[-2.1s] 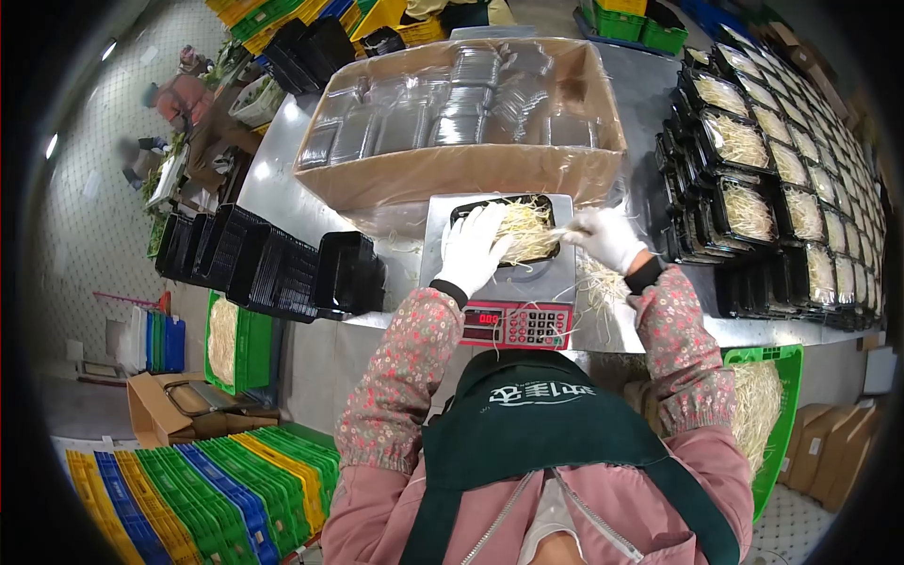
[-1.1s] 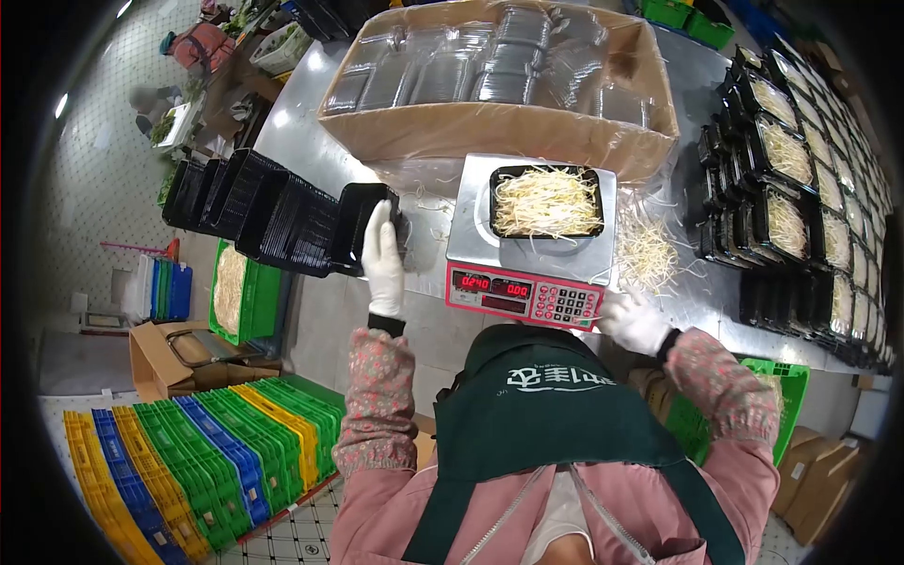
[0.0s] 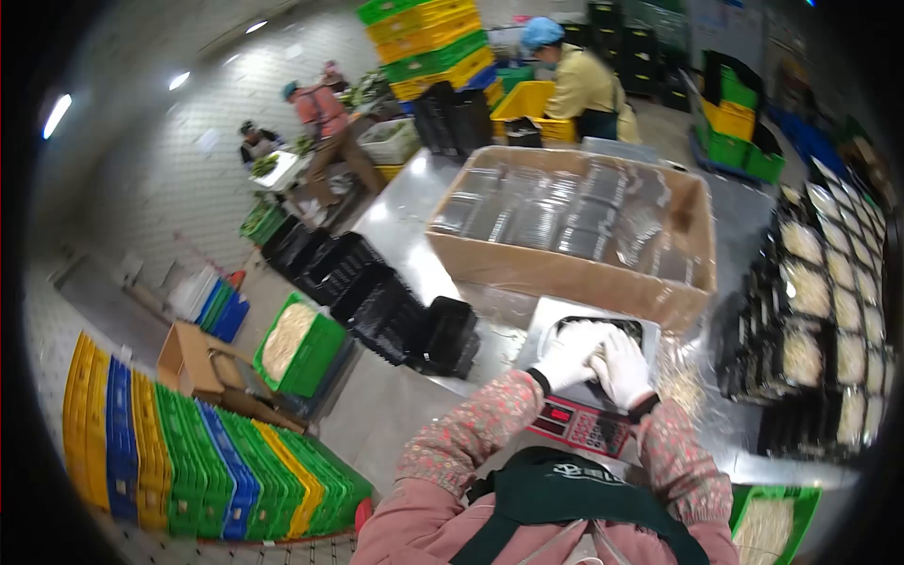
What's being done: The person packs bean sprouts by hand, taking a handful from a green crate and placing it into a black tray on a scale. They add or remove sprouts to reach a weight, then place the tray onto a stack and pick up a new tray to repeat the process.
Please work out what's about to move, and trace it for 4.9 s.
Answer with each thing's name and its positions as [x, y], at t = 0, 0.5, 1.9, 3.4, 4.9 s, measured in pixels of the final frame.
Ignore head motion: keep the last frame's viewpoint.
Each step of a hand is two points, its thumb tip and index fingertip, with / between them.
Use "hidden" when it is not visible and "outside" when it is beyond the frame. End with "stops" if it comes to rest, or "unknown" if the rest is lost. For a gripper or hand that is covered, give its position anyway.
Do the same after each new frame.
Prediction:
clear plastic lid: hidden hidden hidden [675, 257] [596, 346]
left hand: [597, 366]/[607, 328] [602, 367]/[599, 318] [564, 346]/[567, 319] [491, 362]/[489, 343] [560, 350]/[551, 341]
right hand: [592, 360]/[602, 334] [594, 352]/[599, 326] [610, 347]/[607, 335] [684, 242]/[686, 237] [638, 346]/[643, 344]

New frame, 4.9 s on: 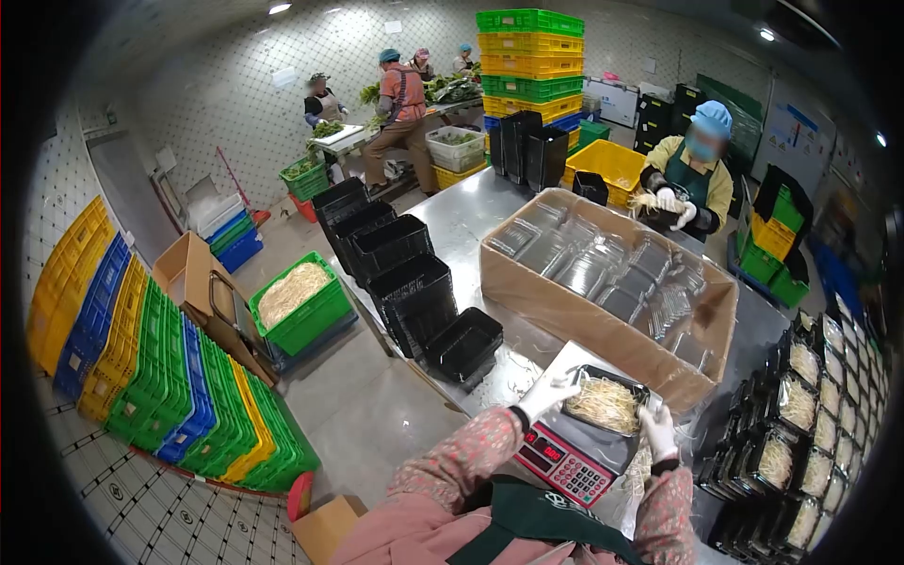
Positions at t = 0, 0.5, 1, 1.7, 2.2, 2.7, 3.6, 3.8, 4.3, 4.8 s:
black tray of bean sprouts: [605, 403] [627, 419] [667, 533] outside [708, 517] [708, 514] [692, 526] [701, 518] stops
clear plastic lid: [606, 400] [631, 417] [672, 532] [717, 564] [711, 516] [709, 512] [693, 525] [703, 518] stops
black plastic tray: hidden hidden hidden hidden hidden [503, 343] [469, 335] [467, 332] [454, 310] [510, 313]
left hand: [575, 393]/[567, 383] [590, 408]/[587, 398] [653, 484]/[669, 462] [682, 528]/[701, 515] [694, 460]/[707, 445] [508, 354]/[493, 323] [457, 360]/[450, 354] [454, 351]/[447, 345] [444, 338]/[432, 329] [492, 343]/[488, 335]
right hand: [642, 411]/[646, 410] [636, 464]/[647, 464] [668, 551]/[676, 555] outside [696, 529]/[692, 536] [702, 527]/[693, 532] [682, 537]/[678, 538] [696, 531]/[693, 533] [654, 473]/[660, 469] [619, 404]/[654, 389]

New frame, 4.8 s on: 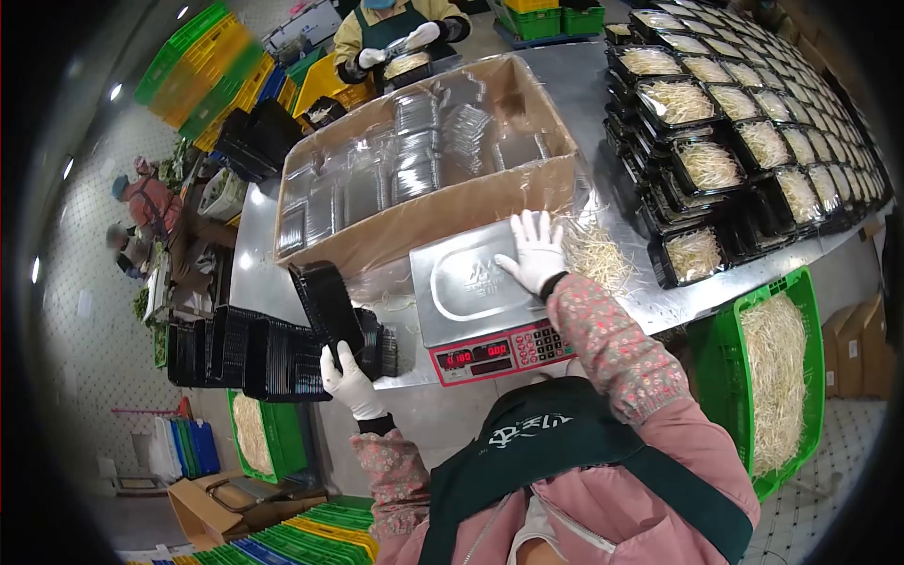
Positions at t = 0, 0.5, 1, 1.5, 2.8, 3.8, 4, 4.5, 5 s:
black plastic tray: [326, 305] [617, 240] [627, 238] stops
left hand: [339, 345]/[333, 340] [605, 265]/[609, 255] [712, 322]/[723, 289] [763, 417]/[776, 388] [793, 426]/[775, 432] [790, 421]/[787, 440] [814, 416]/[808, 435] [799, 407]/[795, 411] [805, 404]/[799, 404]
right hand: [501, 259]/[518, 216] [584, 371]/[592, 333] [788, 441]/[807, 442] [786, 421]/[792, 422] [787, 430]/[788, 434] [797, 444]/[799, 441] [819, 440]/[833, 436] [797, 424]/[805, 416] [808, 407]/[812, 409]

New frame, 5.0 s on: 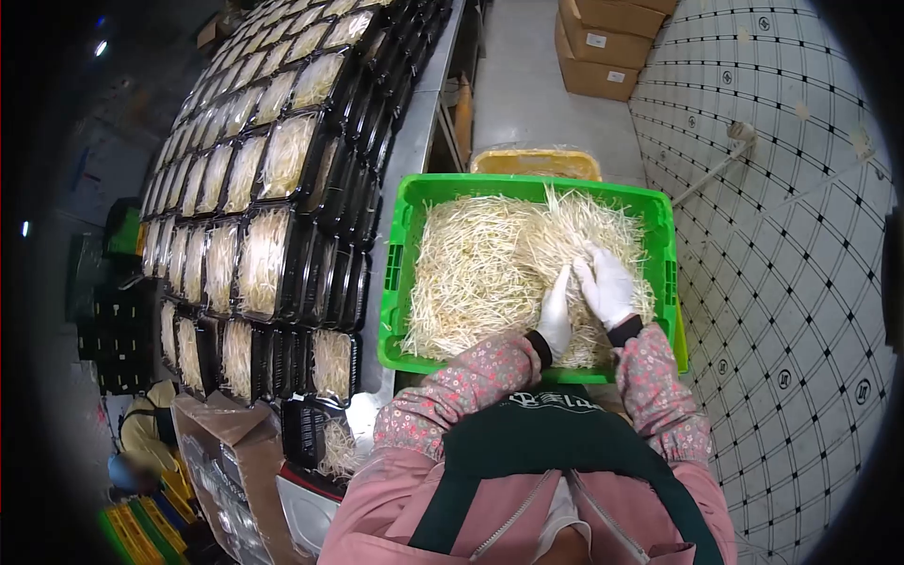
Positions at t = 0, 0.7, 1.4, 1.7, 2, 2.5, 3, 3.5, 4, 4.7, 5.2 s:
handful of bean sprouts: hidden hidden hidden hidden [532, 304] [513, 259] [509, 278] [548, 227] [508, 247] [499, 248] [473, 267]
left hand: [565, 275]/[569, 265] [506, 289]/[502, 256] [517, 291]/[497, 246] [504, 346]/[500, 280] [506, 324]/[501, 296] [473, 380]/[495, 328] [487, 300]/[484, 251] [464, 318]/[487, 287] [494, 283]/[497, 204] [474, 281]/[486, 238] [435, 263]/[445, 254]
right hand: [575, 264]/[588, 245] [557, 274]/[560, 257] [523, 303]/[543, 254] [556, 344]/[548, 282] [568, 311]/[557, 282] [550, 265]/[535, 224] [529, 306]/[538, 251] [554, 245]/[564, 218] [534, 298]/[527, 221] [514, 246]/[517, 223] [472, 287]/[482, 229]

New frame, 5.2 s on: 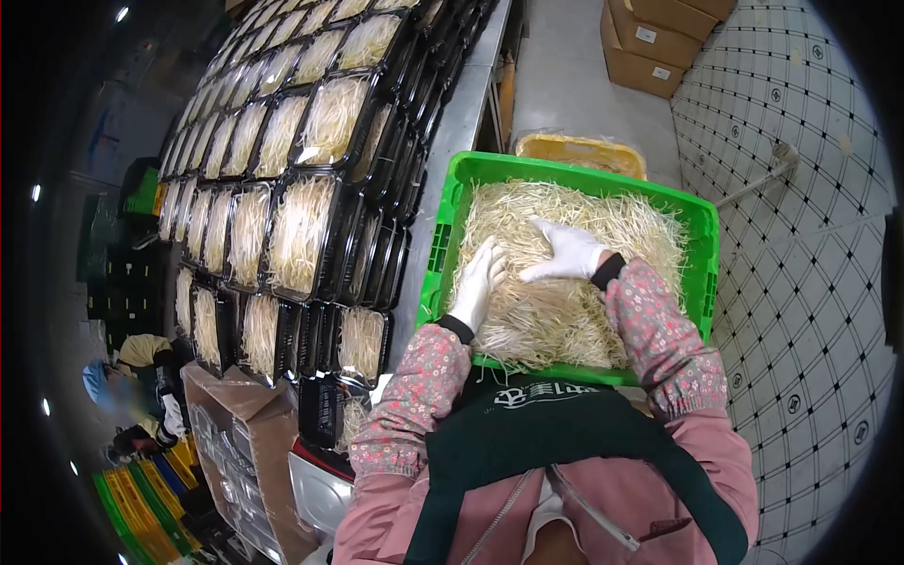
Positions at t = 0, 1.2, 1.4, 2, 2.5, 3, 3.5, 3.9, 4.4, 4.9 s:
black plastic tray: [322, 411] [317, 412] [318, 403] [316, 436] [293, 492] [296, 522] [304, 523] [303, 518] [302, 528] [302, 528]
handful of bean sprouts: [525, 257] [520, 278] [530, 281] [556, 260] [365, 405] [296, 539] [304, 522] [303, 514] [302, 528] [302, 528]
left hand: [487, 249]/[495, 240] [311, 440]/[301, 444] [309, 429]/[313, 428] [299, 469]/[297, 457] [283, 486]/[262, 492] [303, 521]/[293, 513] [312, 513]/[293, 510] [309, 512]/[293, 508] [288, 549]/[276, 543] [296, 543]/[283, 537]
right hand: [527, 279]/[537, 218] [540, 288]/[538, 220] [540, 297]/[536, 226] [569, 274]/[567, 202] [412, 374]/[365, 326] [304, 520]/[289, 518] [326, 520]/[290, 508] [304, 490]/[303, 485] [327, 419]/[325, 409] [276, 526]/[270, 522]

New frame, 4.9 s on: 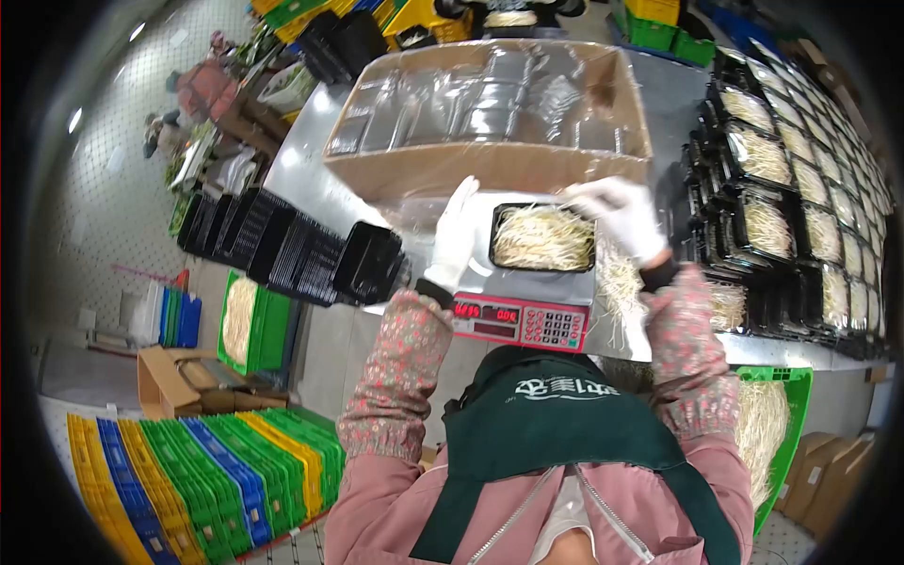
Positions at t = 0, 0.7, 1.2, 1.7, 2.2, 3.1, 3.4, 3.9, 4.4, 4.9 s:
left hand: [471, 207]/[471, 182] [543, 244]/[545, 224] [546, 240]/[548, 211] [477, 224]/[475, 201] [449, 234]/[448, 213] [460, 231]/[464, 216] [455, 232]/[458, 217] [518, 193]/[511, 165] [486, 197]/[484, 174] [549, 254]/[546, 223]
right hand: [578, 205]/[574, 192] [535, 243]/[549, 219] [567, 223]/[572, 199] [621, 294]/[635, 253] [612, 248]/[635, 223] [603, 192]/[601, 186] [548, 233]/[536, 210] [600, 192]/[594, 178] [586, 193]/[570, 180] [528, 238]/[550, 207]

